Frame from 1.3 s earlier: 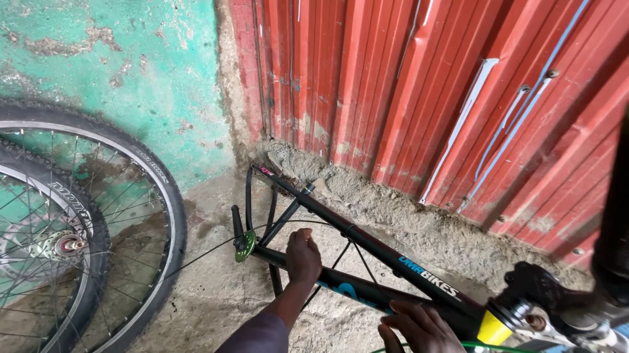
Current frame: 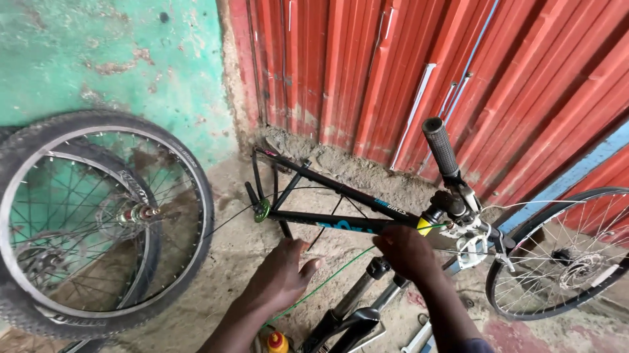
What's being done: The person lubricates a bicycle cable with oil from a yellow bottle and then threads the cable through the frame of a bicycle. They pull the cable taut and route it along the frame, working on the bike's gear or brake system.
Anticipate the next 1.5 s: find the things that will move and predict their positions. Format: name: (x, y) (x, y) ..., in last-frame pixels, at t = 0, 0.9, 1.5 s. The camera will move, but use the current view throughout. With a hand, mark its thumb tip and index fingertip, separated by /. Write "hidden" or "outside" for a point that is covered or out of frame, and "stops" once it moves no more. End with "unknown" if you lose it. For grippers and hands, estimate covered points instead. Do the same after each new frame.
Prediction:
green bicycle cable housing: (362, 255) (307, 241) (318, 264)
left hand: (314, 264)/(305, 248) (278, 272)/(260, 255) (273, 254)/(262, 260)
right hand: (376, 241)/(380, 246) (289, 245)/(294, 242) (312, 276)/(315, 263)

